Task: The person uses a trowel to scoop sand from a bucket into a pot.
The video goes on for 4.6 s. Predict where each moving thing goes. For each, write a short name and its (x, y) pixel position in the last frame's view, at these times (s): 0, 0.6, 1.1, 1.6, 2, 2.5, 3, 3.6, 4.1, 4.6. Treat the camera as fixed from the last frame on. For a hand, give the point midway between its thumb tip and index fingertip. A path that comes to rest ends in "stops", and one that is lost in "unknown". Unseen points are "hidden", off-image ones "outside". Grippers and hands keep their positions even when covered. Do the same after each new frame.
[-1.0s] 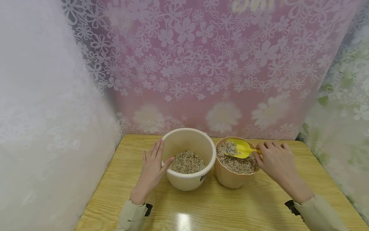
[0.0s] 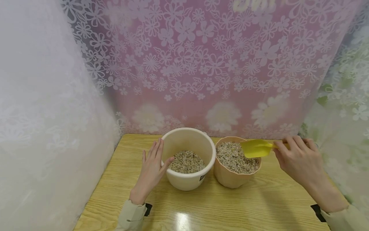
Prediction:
yellow trowel: (263, 148) (242, 139) (207, 140) (195, 147) (195, 153) (189, 163) (183, 161) (194, 147) (203, 147) (222, 143)
right hand: (279, 144) (260, 138) (220, 134) (202, 135) (201, 140) (194, 155) (193, 156) (205, 145) (217, 147) (236, 144)

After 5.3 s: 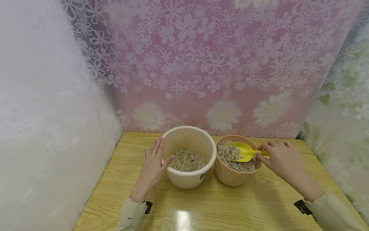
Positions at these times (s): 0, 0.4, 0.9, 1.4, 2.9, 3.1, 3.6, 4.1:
yellow trowel: (247, 152) (252, 155) (264, 145) (248, 139) (194, 147) (193, 149) (187, 156) (185, 162)
right hand: (261, 154) (266, 154) (279, 140) (265, 138) (201, 135) (198, 137) (191, 146) (192, 157)

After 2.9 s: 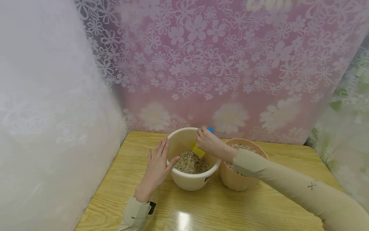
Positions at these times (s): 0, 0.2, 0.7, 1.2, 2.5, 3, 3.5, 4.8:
yellow trowel: (200, 149) (199, 151) (192, 158) (190, 164) (213, 148) (219, 150) (219, 149) (266, 142)
right hand: (207, 137) (204, 139) (197, 148) (198, 159) (226, 149) (234, 152) (233, 151) (282, 141)

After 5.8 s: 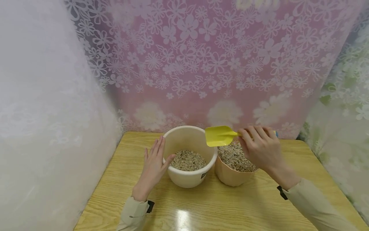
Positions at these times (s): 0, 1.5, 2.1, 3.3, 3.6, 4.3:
yellow trowel: (226, 135) (194, 158) (182, 158) (204, 145) (207, 147) (238, 142)
right hand: (243, 132) (198, 146) (191, 150) (217, 144) (220, 146) (251, 144)

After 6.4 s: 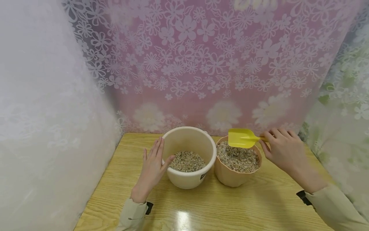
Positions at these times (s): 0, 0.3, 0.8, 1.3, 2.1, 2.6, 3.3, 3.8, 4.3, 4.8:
yellow trowel: (248, 138) (233, 136) (203, 142) (200, 153) (189, 162) (181, 156) (196, 146) (203, 146) (204, 149) (204, 150)
right hand: (264, 137) (248, 135) (214, 135) (204, 141) (198, 154) (191, 151) (208, 145) (217, 148) (218, 151) (218, 152)

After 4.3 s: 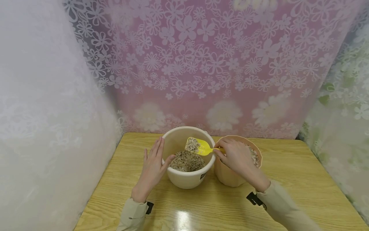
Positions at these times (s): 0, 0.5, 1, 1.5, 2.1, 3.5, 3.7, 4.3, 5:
yellow trowel: (204, 148) (204, 149) (210, 148) (240, 147) (250, 154) (258, 156) (261, 153) (258, 148) (254, 143)
right hand: (218, 150) (218, 151) (224, 149) (253, 151) (263, 157) (271, 154) (275, 151) (274, 145) (271, 141)

